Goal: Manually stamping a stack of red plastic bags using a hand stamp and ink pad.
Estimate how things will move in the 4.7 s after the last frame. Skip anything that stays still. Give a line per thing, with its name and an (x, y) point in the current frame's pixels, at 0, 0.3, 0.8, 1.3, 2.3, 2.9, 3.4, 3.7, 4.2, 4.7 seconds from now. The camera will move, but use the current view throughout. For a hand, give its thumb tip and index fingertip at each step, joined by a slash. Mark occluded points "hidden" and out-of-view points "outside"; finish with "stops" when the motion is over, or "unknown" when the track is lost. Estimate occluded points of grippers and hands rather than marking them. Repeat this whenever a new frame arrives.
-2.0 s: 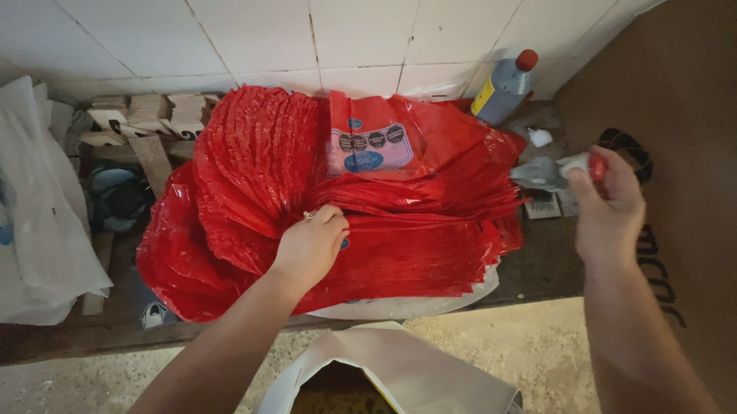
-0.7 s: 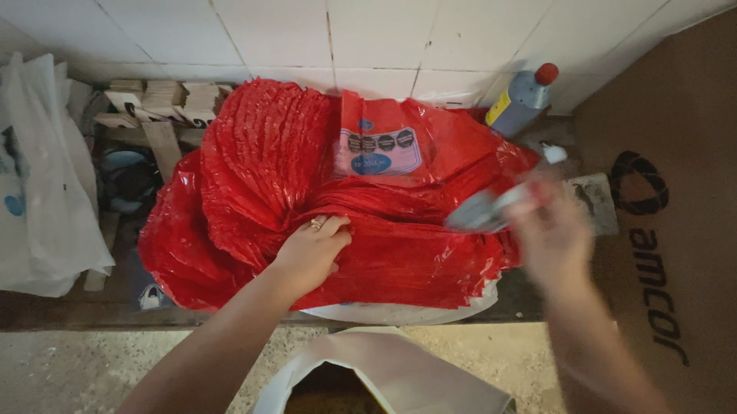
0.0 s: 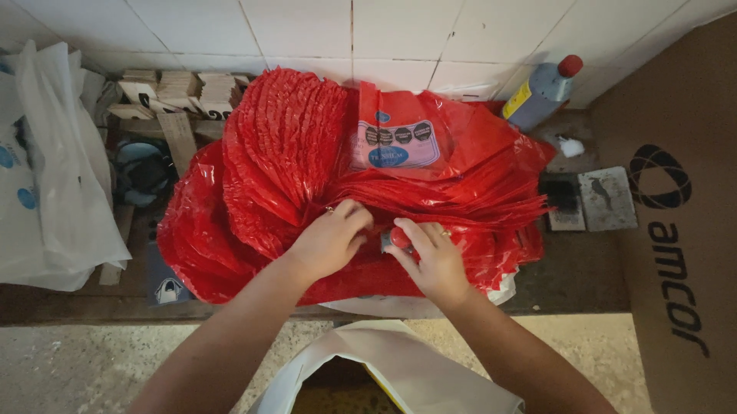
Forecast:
hand stamp with red and white handle: (395, 239) (439, 216) (393, 242) (559, 230) (582, 249) stops
fanned bundle of red plastic bags: (368, 175) (368, 176) (368, 174) (370, 174) (380, 172) (389, 170) (431, 165) (432, 157) (429, 161) (460, 163)
left hand: (362, 240)/(367, 227) (359, 255)/(369, 238) (361, 230)/(364, 222) (362, 241)/(360, 238) (366, 269)/(365, 258) (356, 176)/(317, 191) (384, 203)/(357, 198) (380, 217)/(342, 176) (378, 165)/(357, 139) (393, 157)/(358, 151)
right hand: (391, 248)/(397, 222) (451, 223)/(466, 191) (390, 252)/(394, 226) (597, 223)/(595, 207) (400, 235)/(382, 200) (399, 237)/(379, 216) (395, 243)/(384, 228) (392, 237)/(382, 223) (389, 238)/(375, 224) (417, 280)/(394, 250)

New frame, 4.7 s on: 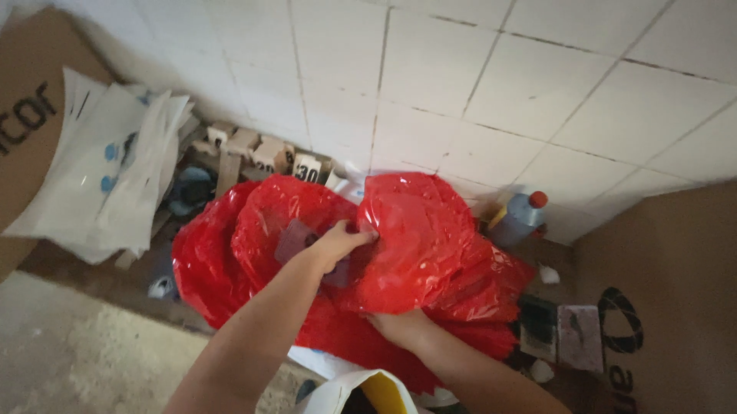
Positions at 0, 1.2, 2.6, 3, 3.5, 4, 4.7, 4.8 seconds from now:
hand stamp with red and white handle: (534, 369) (534, 369) (534, 369) (534, 369) (534, 369) (532, 381) (413, 295) (410, 293)
fanned bundle of red plastic bags: (432, 253) outside outside outside outside (702, 277) stops
left hand: (378, 232)/(356, 223) (502, 400)/(620, 293) outside outside (468, 233)/(462, 242) (336, 327)/(346, 315) (396, 297)/(408, 276) (396, 294)/(406, 276)
right hand: (364, 344)/(353, 310) (557, 403)/(582, 354) outside outside outside (512, 360)/(550, 374) (437, 303)/(419, 294) (428, 309)/(429, 288)

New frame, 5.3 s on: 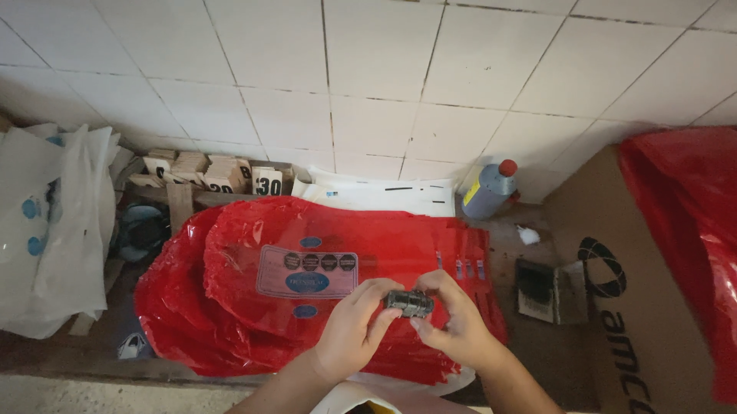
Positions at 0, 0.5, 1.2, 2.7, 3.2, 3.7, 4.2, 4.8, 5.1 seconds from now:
hand stamp with red and white handle: (410, 304) (408, 305) (406, 310) (415, 322) (564, 268) (550, 266) (552, 263) (366, 285) (358, 282)
left hand: (396, 309)/(401, 290) (391, 310)/(399, 288) (392, 313)/(399, 294) (401, 325)/(410, 301) (327, 326)/(331, 295) (312, 341)/(314, 313) (321, 343)/(324, 314) (342, 331)/(344, 307) (331, 331)/(337, 309)
right hand: (414, 317)/(416, 296) (411, 322)/(417, 288) (416, 331)/(418, 295) (406, 341)/(410, 309) (559, 280)/(578, 253) (556, 270)/(569, 251) (558, 266)/(572, 247) (366, 294)/(371, 263) (362, 291)/(367, 263)

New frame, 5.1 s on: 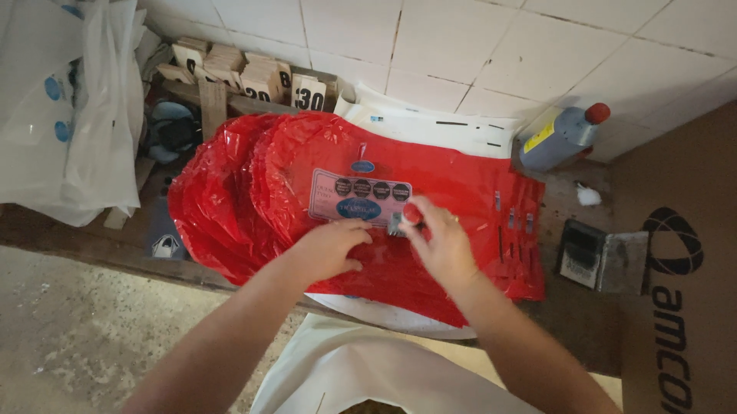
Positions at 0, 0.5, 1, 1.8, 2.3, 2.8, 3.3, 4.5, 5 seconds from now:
hand stamp with red and white handle: (404, 220) (488, 234) (413, 239) (407, 246) (467, 233) (408, 227) (421, 253) (411, 220) (395, 241)
left hand: (363, 263)/(371, 243) (362, 253)/(361, 249) (366, 227)/(370, 228) (375, 230)/(376, 220) (370, 238)/(368, 233) (358, 263)/(370, 250) (366, 219)/(367, 215) (355, 258)/(364, 244) (363, 220)/(361, 215)
right hand: (404, 229)/(414, 201) (500, 239)/(525, 208) (411, 249)/(424, 223) (406, 255)/(418, 228) (472, 236)/(494, 205) (406, 230)/(418, 201) (425, 256)/(442, 224) (410, 220)/(425, 191) (393, 250)/(401, 224)

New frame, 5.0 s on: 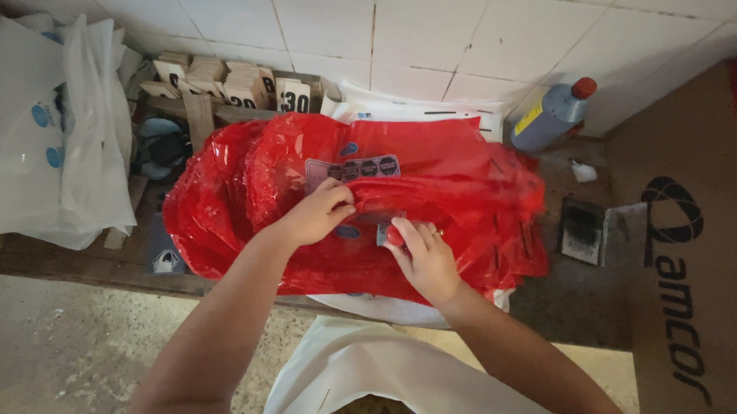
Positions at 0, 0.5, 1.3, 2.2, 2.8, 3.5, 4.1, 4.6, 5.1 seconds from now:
hand stamp with red and white handle: (390, 235) (517, 192) (614, 205) (392, 230) (432, 232) (433, 211) (416, 239) (472, 203) (429, 248)
left hand: (357, 216)/(355, 212) (351, 259)/(360, 242) (357, 235)/(358, 243) (357, 244)/(360, 236) (355, 222)/(354, 217) (357, 260)/(366, 245) (356, 219)/(359, 216) (373, 242)/(373, 236) (367, 214)/(367, 216)
right hand: (389, 244)/(395, 217) (530, 198)/(554, 167) (619, 212)/(637, 189) (390, 239)/(397, 211) (436, 236)/(453, 202) (434, 216)/(445, 185) (414, 249)/(423, 222) (476, 206)/(494, 173) (429, 255)/(439, 225)

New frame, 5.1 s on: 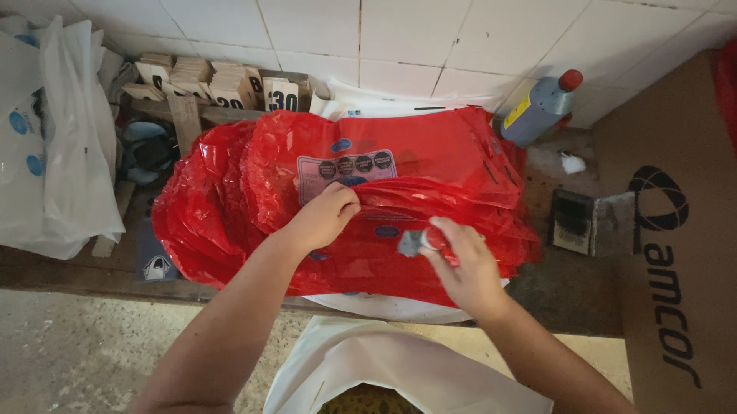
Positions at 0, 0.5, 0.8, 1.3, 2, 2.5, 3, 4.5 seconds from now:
hand stamp with red and white handle: (421, 243) (456, 193) (558, 177) (598, 197) (422, 238) (366, 228) (435, 205) (389, 239)
flat stack of red plastic bags: (383, 195) (381, 194) (381, 195) (386, 193) (385, 192) (387, 192) (389, 194) (389, 182)
left hand: (359, 211)/(359, 213) (369, 240)/(366, 234) (367, 252)/(373, 241) (374, 218)/(374, 222) (370, 208)/(367, 203) (355, 238)/(357, 230) (350, 262)/(348, 259) (343, 220)/(341, 213)
right hand: (421, 249)/(431, 218) (462, 196)/(477, 163) (568, 189)/(598, 161) (604, 203)/(617, 180) (433, 241)/(441, 207) (363, 239)/(367, 209) (448, 204)/(461, 174) (393, 250)/(395, 222)

